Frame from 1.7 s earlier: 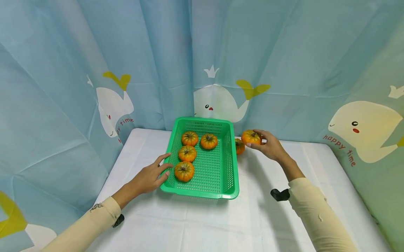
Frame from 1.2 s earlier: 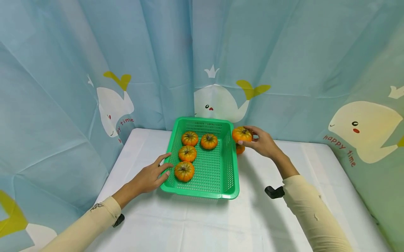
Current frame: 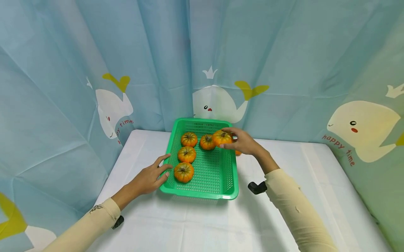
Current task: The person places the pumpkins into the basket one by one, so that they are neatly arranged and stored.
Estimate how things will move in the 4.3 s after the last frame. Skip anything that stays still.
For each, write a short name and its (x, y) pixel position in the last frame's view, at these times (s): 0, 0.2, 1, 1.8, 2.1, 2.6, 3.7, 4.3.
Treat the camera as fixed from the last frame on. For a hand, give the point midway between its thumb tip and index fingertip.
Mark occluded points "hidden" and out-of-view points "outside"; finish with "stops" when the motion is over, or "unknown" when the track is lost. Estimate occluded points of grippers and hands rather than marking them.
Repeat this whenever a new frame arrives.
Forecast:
small orange pumpkin: (222, 139) (220, 139) (210, 145) (207, 155) (206, 156) stops
right hand: (229, 138) (227, 138) (217, 144) (214, 152) (213, 153) stops

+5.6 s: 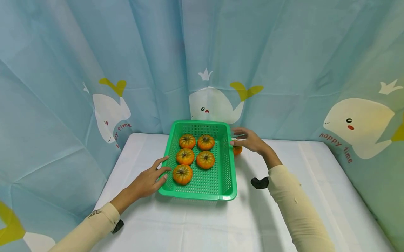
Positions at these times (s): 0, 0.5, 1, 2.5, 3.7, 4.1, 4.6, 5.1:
small orange pumpkin: (237, 149) (237, 149) (236, 147) (242, 142) (231, 133) (224, 133) (218, 133) (213, 136)
right hand: (240, 137) (246, 143) (243, 145) (251, 142) (239, 132) (231, 132) (225, 132) (221, 135)

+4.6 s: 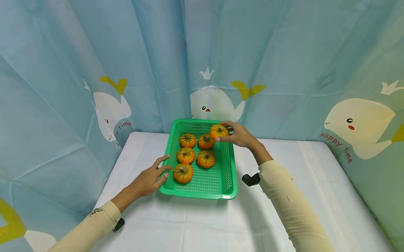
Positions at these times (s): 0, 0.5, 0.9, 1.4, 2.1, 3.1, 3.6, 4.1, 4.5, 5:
small orange pumpkin: (206, 159) (206, 159) (206, 159) (206, 159) (206, 159) (204, 165) (203, 165) (203, 165) (203, 168) (203, 172)
small orange pumpkin: (219, 132) (214, 135) (210, 139) (206, 143) (206, 143) (207, 150) (206, 150) (206, 151) (207, 151) (205, 154)
right hand: (226, 132) (222, 134) (216, 137) (213, 141) (214, 142) (214, 149) (213, 148) (213, 149) (213, 149) (213, 152)

